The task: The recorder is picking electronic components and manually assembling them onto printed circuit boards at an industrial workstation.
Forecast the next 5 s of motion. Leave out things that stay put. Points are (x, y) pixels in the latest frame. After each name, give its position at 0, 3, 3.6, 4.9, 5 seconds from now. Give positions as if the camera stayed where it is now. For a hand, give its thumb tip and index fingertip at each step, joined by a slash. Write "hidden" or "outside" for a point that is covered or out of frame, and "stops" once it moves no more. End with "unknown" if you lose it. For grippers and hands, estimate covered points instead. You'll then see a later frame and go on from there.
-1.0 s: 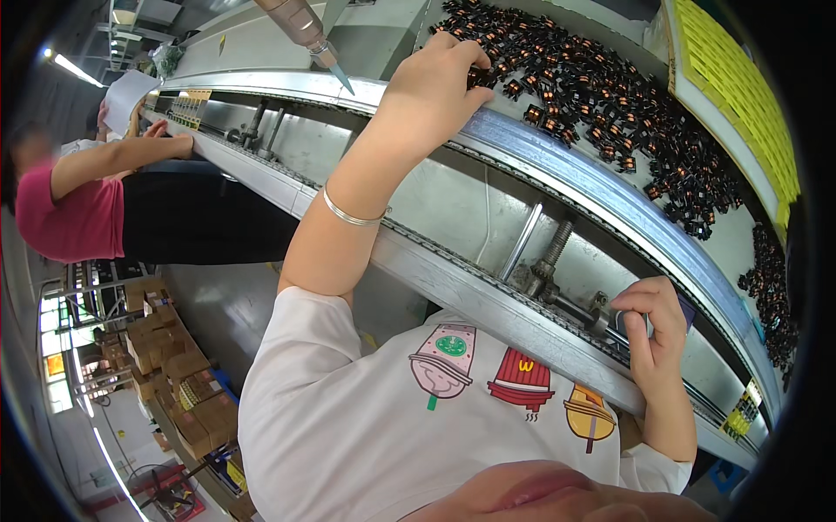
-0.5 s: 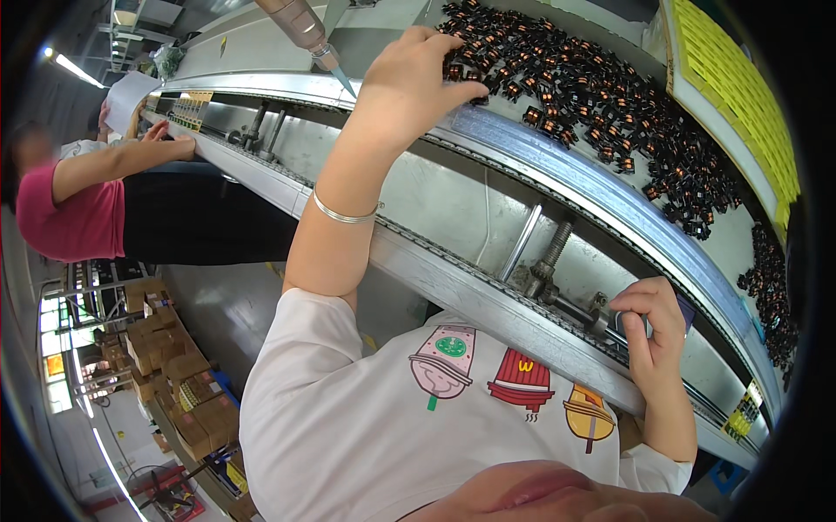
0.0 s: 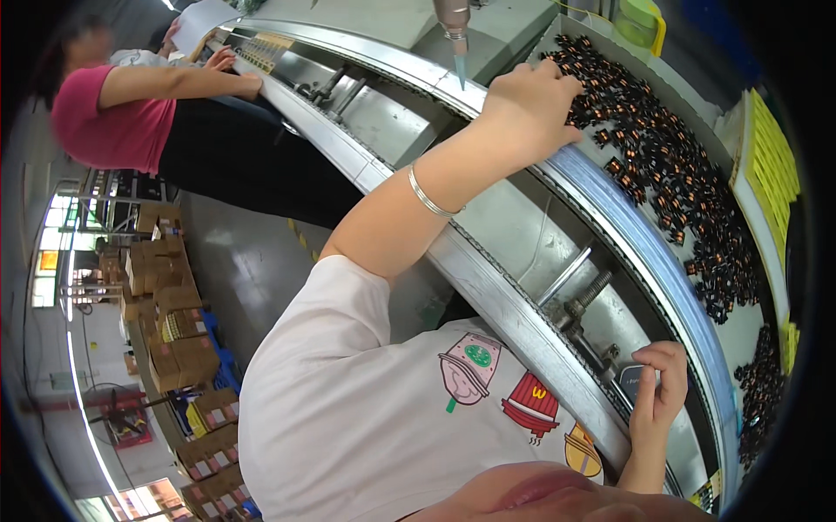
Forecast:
left hand: (569, 134)/(569, 89) (566, 133)/(556, 112) (565, 131)/(557, 112) (466, 72)/(440, 62) (376, 70)/(347, 66)

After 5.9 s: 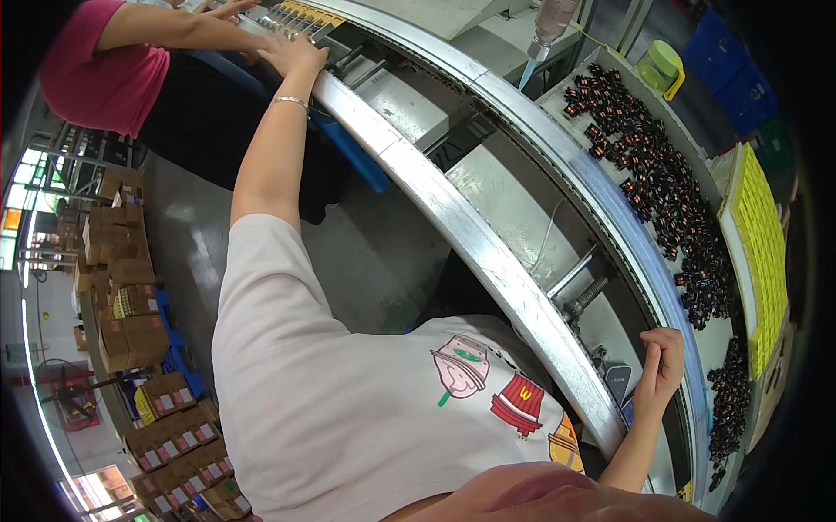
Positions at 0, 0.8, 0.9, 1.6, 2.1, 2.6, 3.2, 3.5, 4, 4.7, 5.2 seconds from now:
yellow circuit board panel: (300, 22) (366, 67) (398, 71) (463, 145) (532, 209) (568, 251) stops
small black copper-wound choke: hidden hidden hidden (636, 182) (642, 185) (636, 264) (621, 279) (623, 287) (622, 291) (625, 299) (632, 308)
left hand: (322, 49)/(300, 37) (383, 93)/(364, 84) (405, 104)/(387, 92) (497, 209)/(479, 185) (562, 317)/(555, 279) (587, 307)/(592, 279) (660, 163)/(645, 138) (648, 203)/(650, 182) (634, 204)/(642, 190) (630, 192)/(634, 185) (630, 191)/(640, 182)
right hand: (652, 342)/(645, 340) (659, 311)/(652, 311) (662, 282)/(660, 279) (635, 181)/(642, 167) (643, 188)/(649, 170) (637, 267)/(641, 247) (622, 290)/(629, 277) (625, 298)/(631, 287) (626, 304)/(633, 291) (630, 308)/(636, 294) (638, 300)/(642, 280)

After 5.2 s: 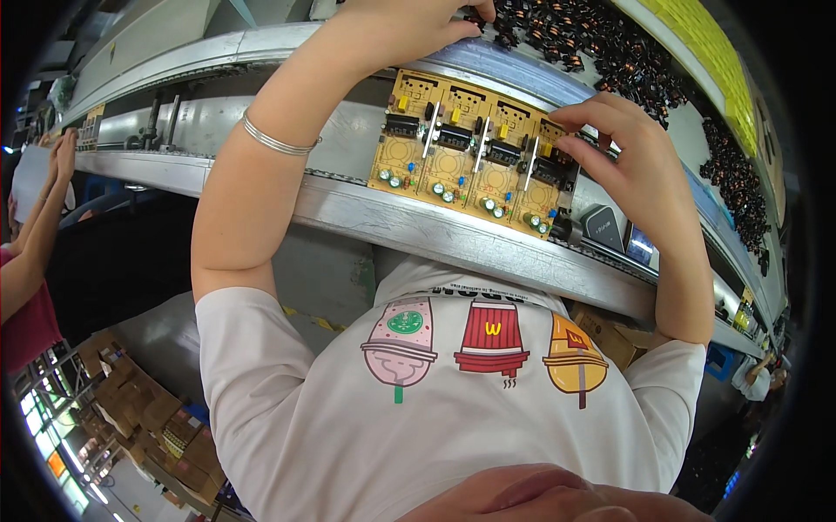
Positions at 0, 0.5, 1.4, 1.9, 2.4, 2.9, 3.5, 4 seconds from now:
small black copper-wound choke: (470, 16) (581, 39) (549, 135) (546, 148) (554, 152) (566, 159) hidden hidden
small black copper-wound choke: hidden hidden hidden hidden (501, 31) (581, 66) (539, 127) (542, 138)
left hand: (478, 28)/(484, 13) (565, 36)/(581, 15) (493, 16)/outside (494, 43)/(505, 17) (487, 38)/(500, 20) (555, 59)/(576, 46) (484, 15)/outside (478, 20)/outside
right hand: (568, 141)/(560, 115) (595, 61)/(559, 45) (557, 144)/(558, 125) (562, 155)/(566, 136) (570, 145)/(562, 122) (602, 71)/(572, 42) (550, 136)/(542, 119) (559, 144)/(558, 128)

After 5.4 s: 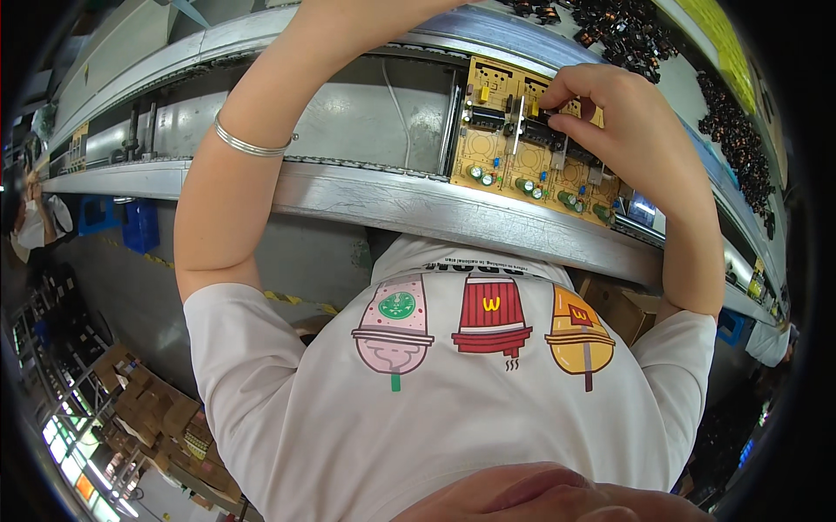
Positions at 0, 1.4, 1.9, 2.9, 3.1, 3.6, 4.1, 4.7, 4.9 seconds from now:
small black copper-wound choke: hidden (544, 92) (545, 98) (557, 116) (560, 118) (563, 125) hidden hidden hidden
left hand: outside (531, 2)/outside (538, 8)/outside (541, 15)/(540, 2) (542, 16)/(542, 3) (544, 20)/(538, 5) (494, 67)/(513, 46) (463, 64)/(476, 47) (469, 66)/(481, 45)
right hand: (563, 118)/(560, 102) (558, 103)/(547, 86) (556, 112)/(558, 96) (577, 122)/(573, 104) (576, 121)/(575, 105) (582, 129)/(583, 113) (647, 161)/(653, 143) (639, 209)/(635, 219) (638, 214)/(630, 224)

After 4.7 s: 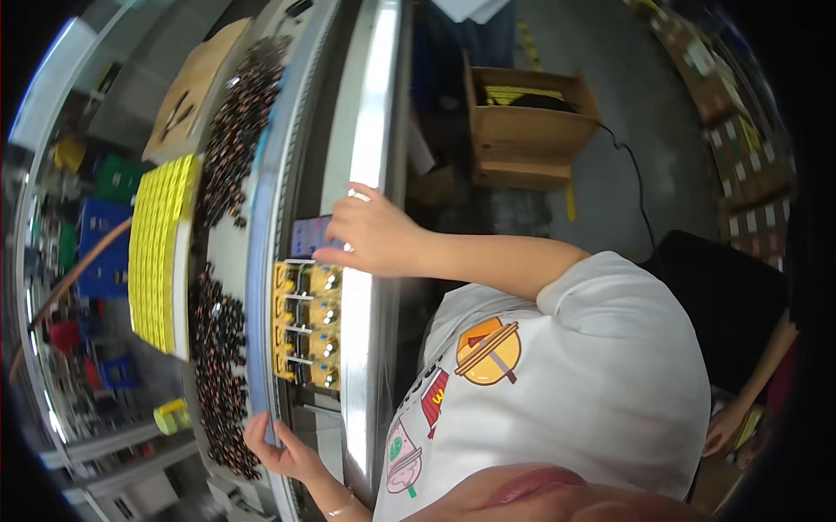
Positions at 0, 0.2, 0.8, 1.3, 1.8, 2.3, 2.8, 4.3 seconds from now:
yellow circuit board panel: outside outside outside outside outside outside outside (314, 484)
left hand: (276, 421)/(265, 415) (274, 422)/(262, 418) (310, 444)/(302, 453) (317, 451)/(307, 458) outside outside outside (336, 454)/(324, 458)
right hand: (325, 261)/(342, 244) (327, 265)/(345, 253) (337, 227)/(332, 221) (333, 265)/(326, 254) (332, 317)/(326, 307) (325, 309)/(323, 304) (249, 325)/(247, 320) (218, 423)/(211, 413)

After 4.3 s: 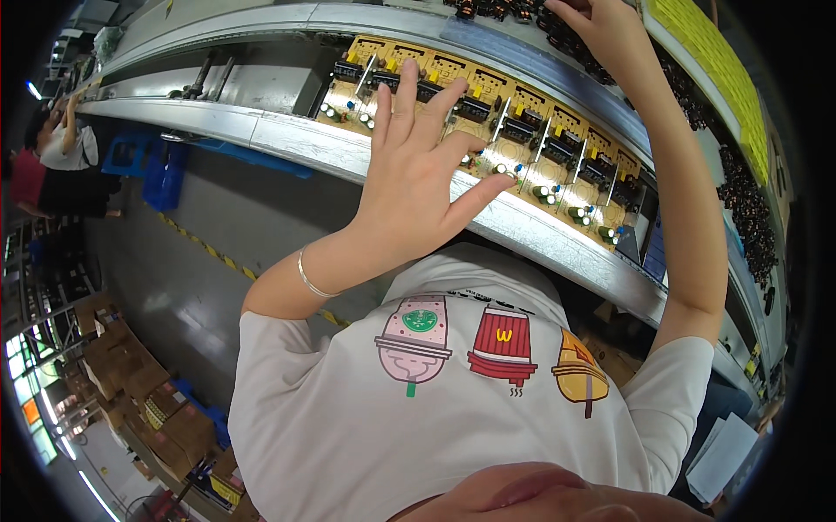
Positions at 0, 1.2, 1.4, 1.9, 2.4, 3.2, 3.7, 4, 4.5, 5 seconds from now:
yellow circuit board panel: (411, 102) (442, 104) stops
small black copper-wound choke: hidden hidden hidden hidden (533, 30) (501, 82) (503, 95) (504, 99) (512, 104) (528, 104)
left hand: (494, 183)/(475, 149) outside outside (464, 13)/outside (478, 15)/outside (463, 20)/outside (459, 16)/outside (454, 13)/outside (485, 16)/(484, 1) (534, 32)/(535, 14)
right hand: (557, 5)/(565, 3) (528, 116)/(533, 103) (531, 118)/(535, 100) (550, 93)/(545, 74) (536, 34)/(528, 11) (519, 101)/(518, 85) (529, 108)/(535, 94) (529, 111)/(534, 96) (538, 116)/(538, 104) (567, 79)/(563, 63)

